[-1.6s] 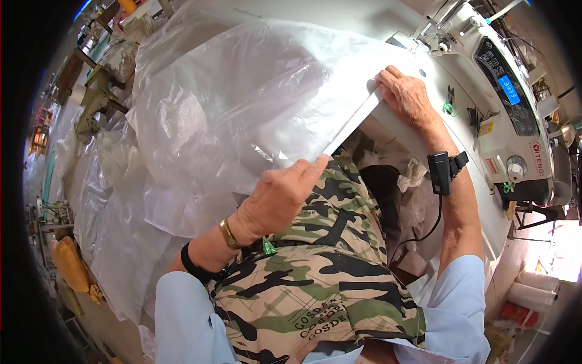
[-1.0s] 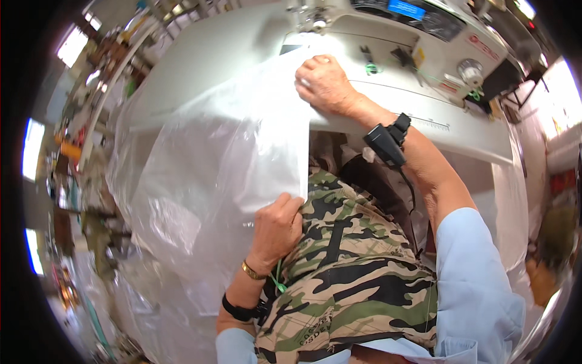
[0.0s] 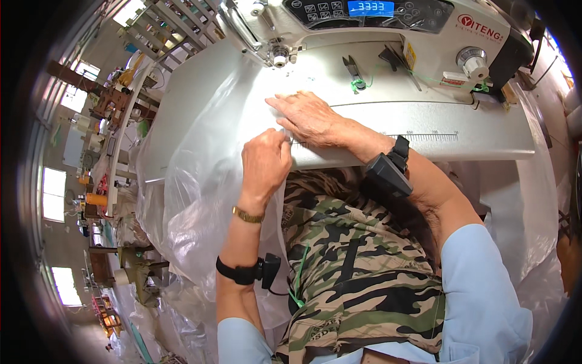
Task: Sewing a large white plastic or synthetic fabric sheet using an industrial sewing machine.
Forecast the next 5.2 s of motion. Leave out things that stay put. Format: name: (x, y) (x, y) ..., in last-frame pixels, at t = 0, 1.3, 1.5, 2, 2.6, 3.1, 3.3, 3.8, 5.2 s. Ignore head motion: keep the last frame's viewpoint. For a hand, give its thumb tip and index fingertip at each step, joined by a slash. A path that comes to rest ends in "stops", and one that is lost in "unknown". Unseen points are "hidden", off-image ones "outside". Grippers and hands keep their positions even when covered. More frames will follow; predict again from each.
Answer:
large translucent plastic sheet: (205, 173) (187, 218) (188, 206) (203, 204) (218, 231) (224, 240) (225, 242) (225, 245) (193, 209)
white woven fabric sheet: (264, 118) (264, 184) (303, 211) (308, 188) (295, 199) (282, 199) (282, 202) (281, 198) (236, 189)
left hand: (283, 141)/(284, 145) (219, 148)/(212, 141) (211, 152)/(210, 146) (182, 175)/(183, 181) (302, 248)/(300, 241) (315, 254)/(312, 253) (315, 255)/(311, 255) (315, 254)/(304, 259) (236, 269)/(233, 266)
right hand: (277, 126)/(268, 101) (273, 244)/(284, 242) (343, 255)/(327, 236) (357, 219)/(354, 217) (330, 263)/(334, 255) (323, 275)/(338, 269) (320, 282)/(333, 275) (321, 282)/(336, 280) (236, 231)/(231, 222)

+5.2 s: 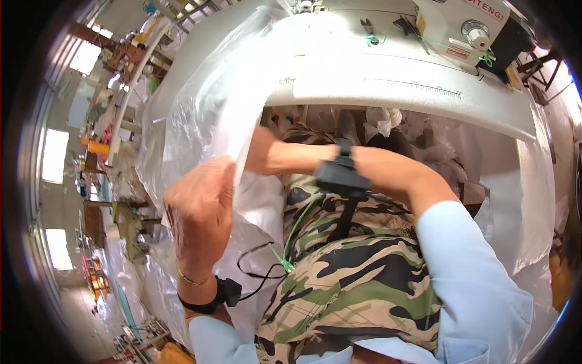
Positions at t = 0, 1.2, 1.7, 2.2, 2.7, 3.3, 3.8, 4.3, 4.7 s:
large translucent plastic sheet: (200, 118) (219, 163) (220, 148) (230, 111) (216, 103) (209, 107) (186, 143) (197, 121) (208, 138)
white woven fabric sheet: (246, 109) (273, 132) (273, 129) (277, 105) (276, 85) (290, 132) (286, 128) (287, 120) (280, 130)
left hand: (233, 168)/(230, 164) (300, 216)/(302, 186) (300, 212)/(300, 180) (300, 174)/(306, 166) (293, 98)/(298, 99) (299, 70)/(299, 57) (209, 160)/(196, 145) (171, 118)/(171, 118) (274, 235)/(272, 234)
right hand: (236, 157)/(233, 149) (315, 68)/(309, 65) (307, 66)/(301, 61) (304, 68)/(304, 53) (299, 75)/(299, 47) (311, 48)/(308, 44) (334, 115)/(344, 100) (315, 160)/(308, 161) (314, 181)/(302, 178)

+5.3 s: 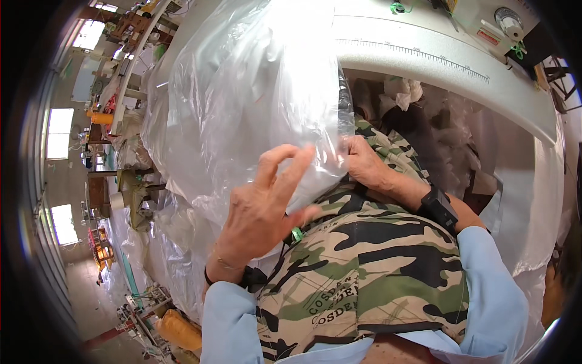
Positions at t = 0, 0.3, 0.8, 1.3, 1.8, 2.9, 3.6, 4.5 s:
large translucent plastic sheet: (241, 114) (227, 123) (228, 130) (234, 124) (226, 121) (217, 137) (225, 148) (234, 66)
white woven fabric sheet: (305, 100) (308, 110) (304, 112) (315, 102) (303, 90) (275, 113) (279, 113) (296, 68)
left hand: (308, 205)/(309, 171) (277, 223)/(283, 208) (305, 178)/(298, 154) (329, 157)/(327, 155) (330, 158)/(324, 164) (331, 171)/(330, 168) (329, 168)/(330, 157) (317, 146)/(326, 138)
right hand: (325, 155)/(316, 157) (324, 155)/(318, 155) (324, 158)/(320, 159) (338, 173)/(339, 173) (330, 198)/(333, 194) (306, 75)/(296, 72) (342, 35)/(327, 35) (322, 32)/(327, 21)

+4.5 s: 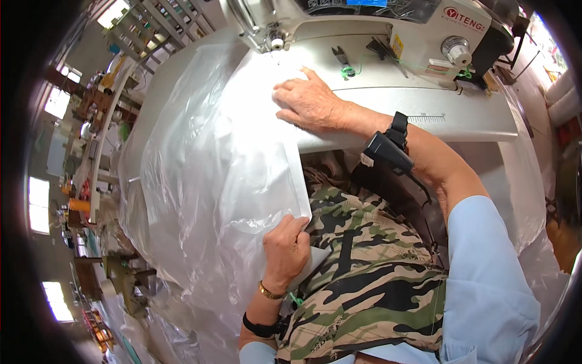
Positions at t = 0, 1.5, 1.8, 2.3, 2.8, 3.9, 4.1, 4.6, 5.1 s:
large translucent plastic sheet: (205, 168) (202, 198) (199, 181) (192, 164) (168, 132) (179, 193) (179, 196) stops
white woven fabric sheet: (264, 159) (246, 182) (245, 157) (246, 129) (237, 139) (257, 160) (264, 159) (265, 164) (265, 164)
left hand: (300, 231)/(306, 221) (310, 245)/(322, 229) (276, 232)/(274, 231) (226, 218)/(222, 209) (124, 189)/(117, 182) (253, 197)/(251, 193) (257, 199)/(256, 192) (250, 196)/(251, 193) (239, 204)/(247, 190)
right hand: (280, 114)/(282, 100) (297, 123)/(293, 99) (299, 184)/(297, 191) (296, 149)/(294, 143) (289, 173)/(285, 179) (300, 173)/(303, 182) (301, 175)/(300, 179) (287, 210)/(281, 199) (272, 218)/(270, 217)

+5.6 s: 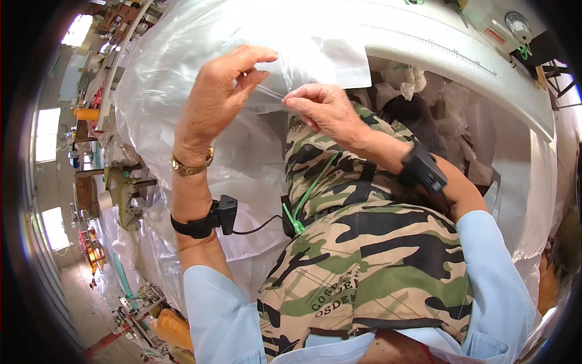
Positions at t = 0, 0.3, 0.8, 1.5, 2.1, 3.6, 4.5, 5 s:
large translucent plastic sheet: (182, 86) (184, 86) (182, 85) (205, 56) (215, 35) (226, 51) (221, 52) (220, 52)
left hand: (260, 77)/(275, 57) (295, 77)/(309, 51) (308, 45)/(300, 42) (292, 52)/(288, 47) (282, 43)/(281, 45) (338, 84)/(341, 78) (352, 97)/(353, 83) (281, 93)/(291, 78)
right hand: (288, 103)/(284, 107) (315, 87)/(313, 97) (323, 69)/(317, 66) (343, 46)/(326, 27) (326, 44)/(321, 45) (363, 62)/(370, 58) (359, 71)/(347, 91) (360, 74)/(354, 92)

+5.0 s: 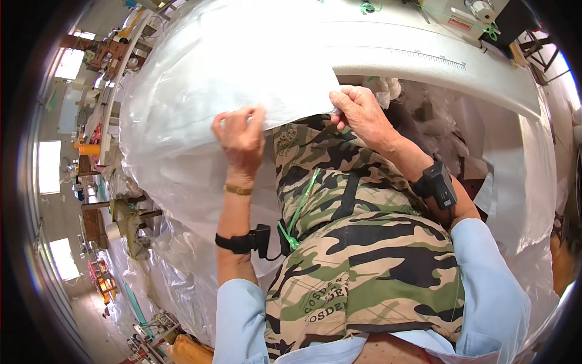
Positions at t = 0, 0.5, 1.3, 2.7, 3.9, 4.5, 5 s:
large translucent plastic sheet: (200, 91) (200, 97) (201, 130) (203, 74) (191, 57) stops
white woven fabric sheet: (273, 73) (271, 70) (262, 83) (265, 58) (237, 19) (236, 19) (230, 20)
left hand: (260, 121)/(268, 106) (323, 110)/(342, 97) (319, 102)/(326, 101) (302, 110)/(307, 108) (300, 17)/(294, 22) (296, 11)/(289, 20) (290, 14)/(286, 19)
right hand: (328, 92)/(326, 111) (327, 99)/(338, 112) (326, 90)/(337, 102) (300, 34)/(305, 21) (303, 21)/(304, 17) (301, 16)/(304, 15) (304, 11)/(308, 11)

